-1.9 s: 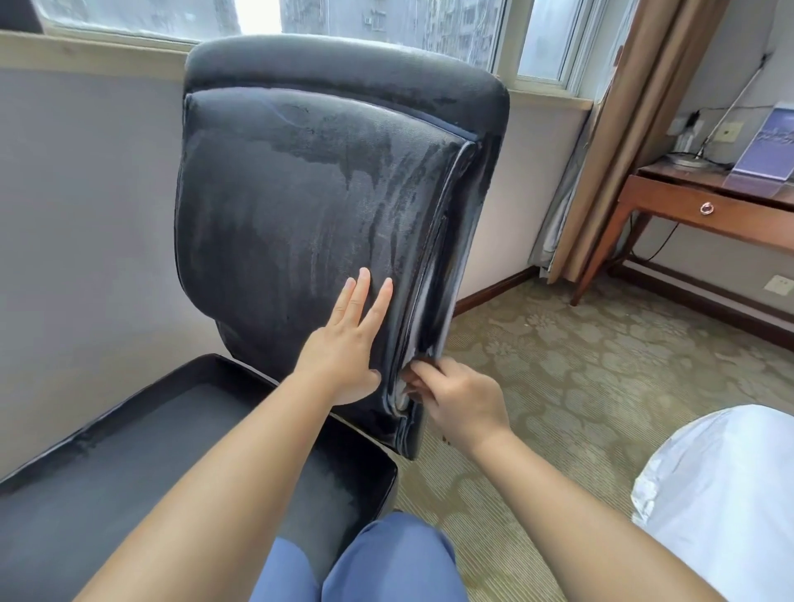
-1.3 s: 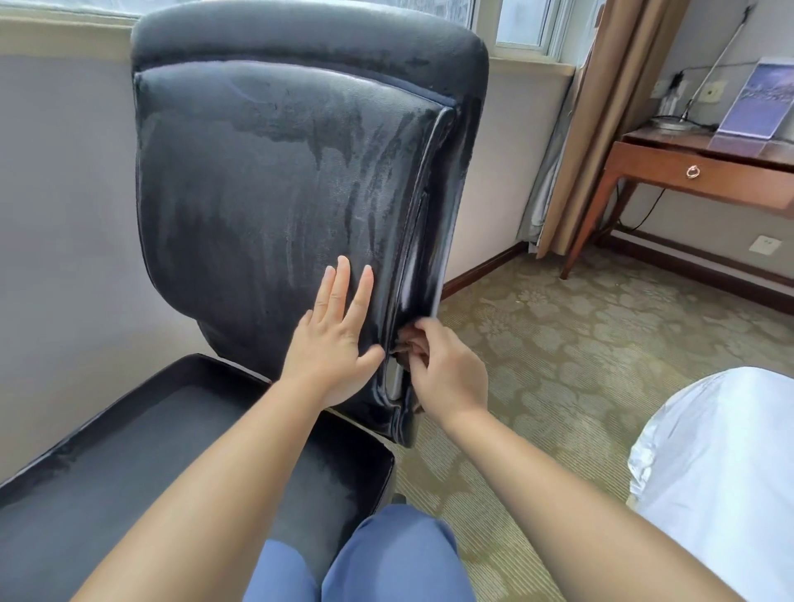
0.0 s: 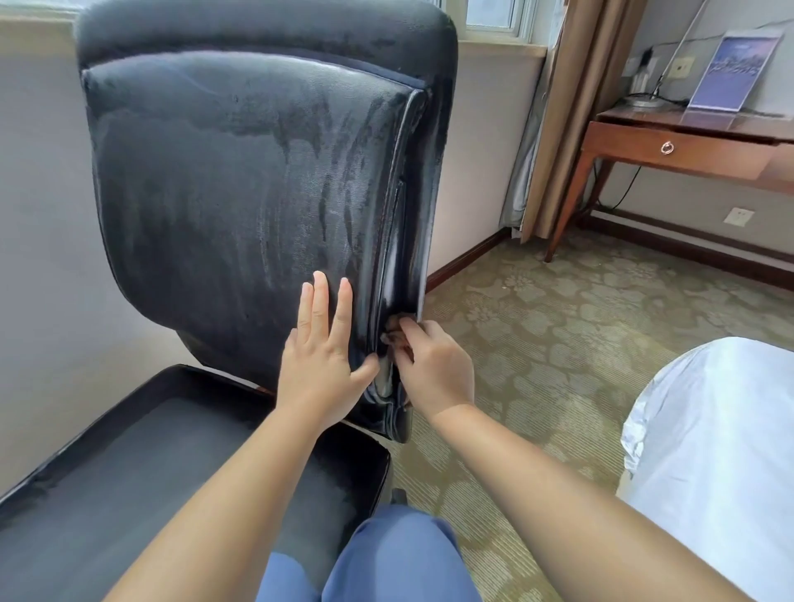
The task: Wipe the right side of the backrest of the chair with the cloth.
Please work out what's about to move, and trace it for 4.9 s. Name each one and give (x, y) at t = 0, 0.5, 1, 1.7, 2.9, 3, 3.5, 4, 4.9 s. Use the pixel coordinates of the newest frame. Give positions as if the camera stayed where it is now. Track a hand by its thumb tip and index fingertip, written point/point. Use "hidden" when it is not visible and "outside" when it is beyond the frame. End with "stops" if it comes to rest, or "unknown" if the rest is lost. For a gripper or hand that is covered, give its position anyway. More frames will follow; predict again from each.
small brown cloth: (395, 335) (396, 350) (392, 362) (393, 415) (376, 423) (383, 430) (391, 415) (376, 337) (394, 416)
left hand: (375, 349)/(334, 276) (375, 350)/(335, 280) (372, 392)/(331, 314) (355, 420)/(335, 342) (307, 436)/(319, 350) (310, 435)/(319, 351) (320, 427)/(321, 345) (320, 390)/(319, 319) (339, 446)/(330, 362)
right hand: (397, 348)/(399, 325) (403, 347)/(400, 325) (394, 381)/(394, 360) (399, 423)/(398, 410) (365, 389)/(381, 393) (372, 399)/(383, 400) (374, 402)/(387, 396) (370, 300)/(386, 305) (379, 403)/(393, 398)

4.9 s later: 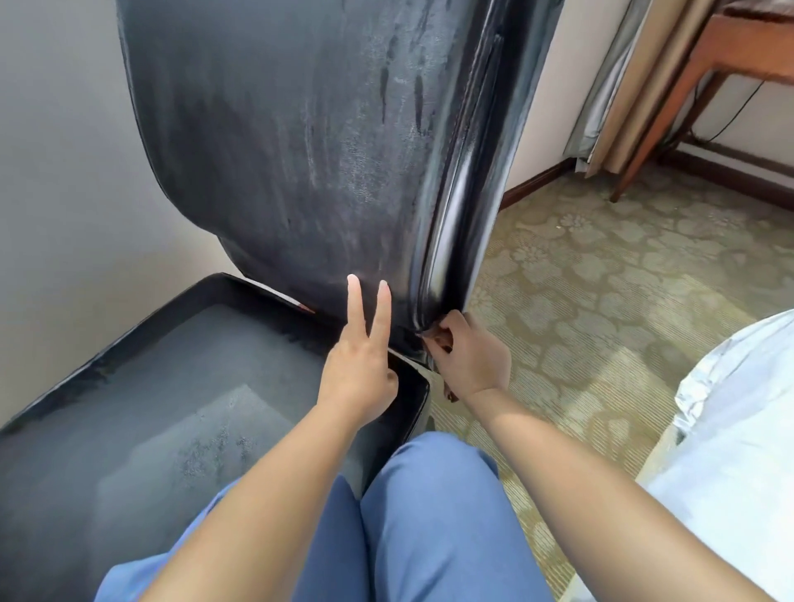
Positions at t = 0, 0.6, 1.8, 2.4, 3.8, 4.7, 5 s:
small brown cloth: (440, 344) (442, 344) (435, 276) (501, 5) outside outside outside
left hand: (381, 368)/(378, 278) (374, 375)/(381, 287) (388, 314)/(400, 260) (432, 198)/(430, 96) (491, 103)/outside (466, 138)/outside (424, 145)/outside
right hand: (425, 329)/(440, 325) (439, 355)/(447, 351) (431, 233)/(441, 222) outside outside outside outside

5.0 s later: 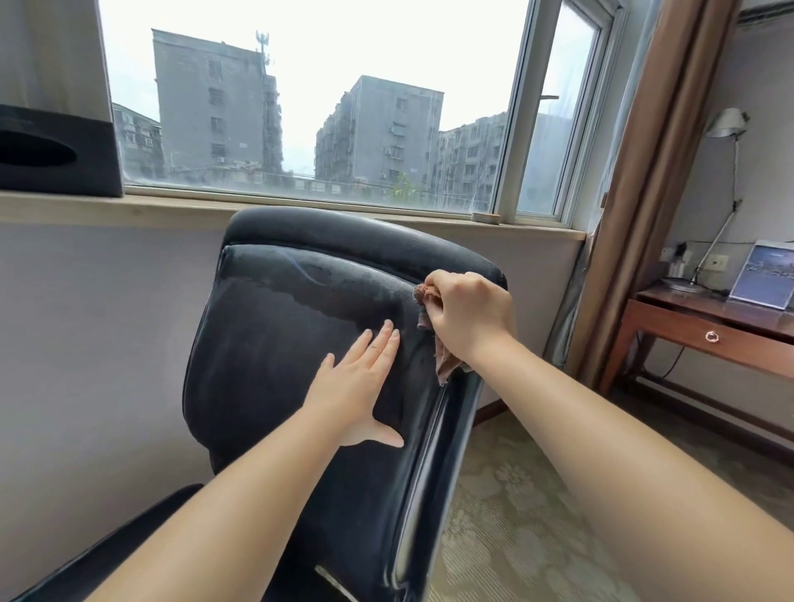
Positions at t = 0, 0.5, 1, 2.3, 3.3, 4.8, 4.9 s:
small brown cloth: (434, 329) (433, 332) (444, 335) (403, 319) (472, 363) (419, 467) (410, 522)
left hand: (405, 440)/(396, 327) (407, 441)/(400, 331) (409, 445)/(397, 333) (404, 423)/(389, 309) (426, 434)/(431, 318) (383, 526)/(377, 412) (389, 535)/(376, 421)
right hand: (429, 283)/(428, 276) (430, 291)/(431, 285) (441, 299)/(445, 291) (397, 270)/(395, 269) (472, 346)/(473, 325) (421, 443)/(428, 430) (417, 489)/(422, 475)

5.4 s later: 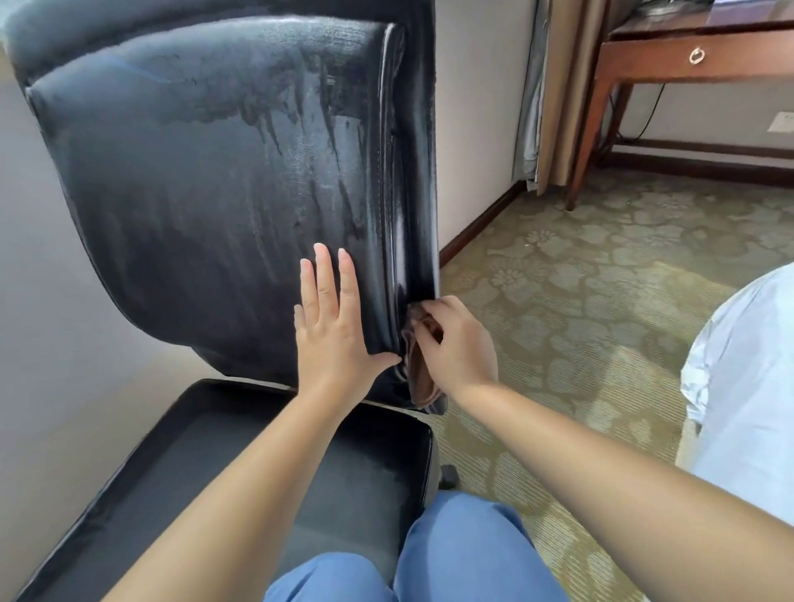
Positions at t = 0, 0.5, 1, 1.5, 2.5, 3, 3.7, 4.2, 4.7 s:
small brown cloth: (421, 354) (416, 311) (407, 276) (421, 314) (406, 398) (418, 406) (425, 403) (421, 395) (422, 395)
left hand: (404, 352)/(331, 249) (404, 360)/(342, 254) (403, 362)/(343, 267) (397, 370)/(343, 282) (360, 396)/(340, 315) (371, 412)/(350, 339) (342, 453)/(356, 389) (369, 440)/(369, 379) (394, 460)/(379, 399)
right hand: (417, 312)/(414, 299) (418, 297)/(415, 283) (416, 277)/(413, 257) (422, 307)/(417, 292) (402, 390)/(403, 382) (416, 386)/(425, 370) (423, 401)/(423, 390) (419, 387)/(421, 386) (421, 392)/(418, 384)

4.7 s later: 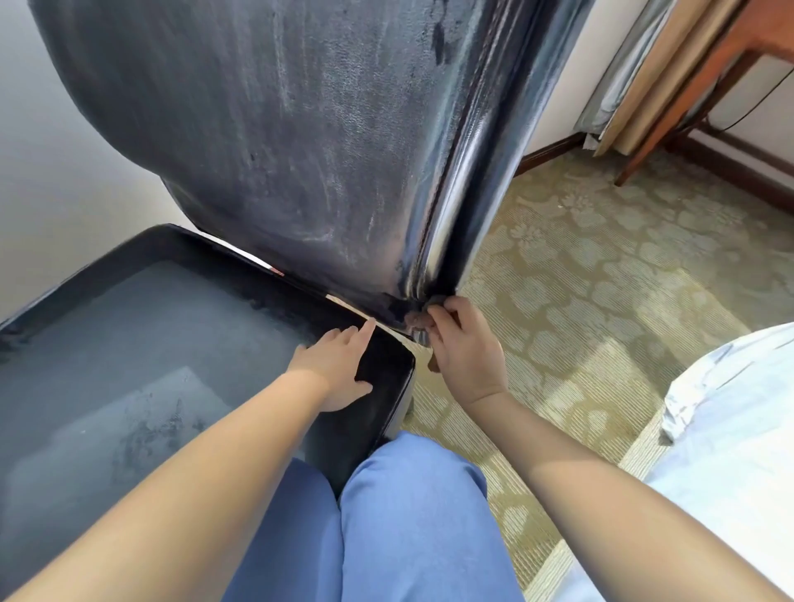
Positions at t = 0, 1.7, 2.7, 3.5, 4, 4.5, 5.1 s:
small brown cloth: (423, 323) (419, 329) (434, 307) (414, 342) (412, 324) (408, 322) (412, 328)
left hand: (369, 380)/(371, 312) (378, 391)/(365, 331) (379, 390)/(365, 332) (376, 389)/(368, 325) (379, 388)/(373, 307) (380, 386)/(372, 303) (376, 390)/(374, 300)
right hand: (424, 319)/(423, 309) (426, 327)/(417, 312) (442, 301)/(439, 300) (412, 335)/(405, 343) (410, 317)/(421, 328) (426, 327)/(417, 308) (426, 337)/(421, 322)

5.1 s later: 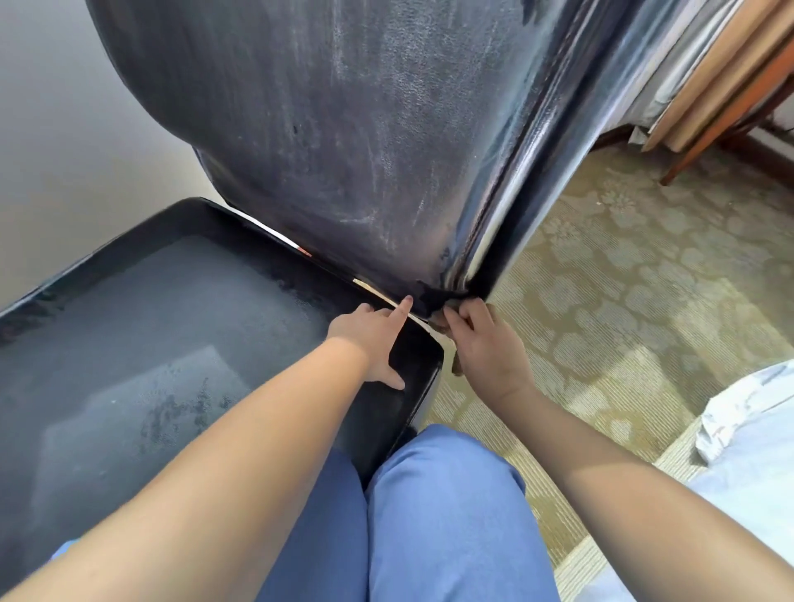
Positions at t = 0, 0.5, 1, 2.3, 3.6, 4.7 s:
small brown cloth: (444, 323) (465, 298) (522, 147) outside outside (565, 73)
left hand: (402, 383)/(406, 291) (400, 352)/(403, 268) (435, 225)/(420, 158) outside outside (418, 148)/outside
right hand: (459, 333)/(455, 318) (483, 289)/(477, 288) (537, 156)/(547, 78) outside outside (627, 77)/(636, 7)

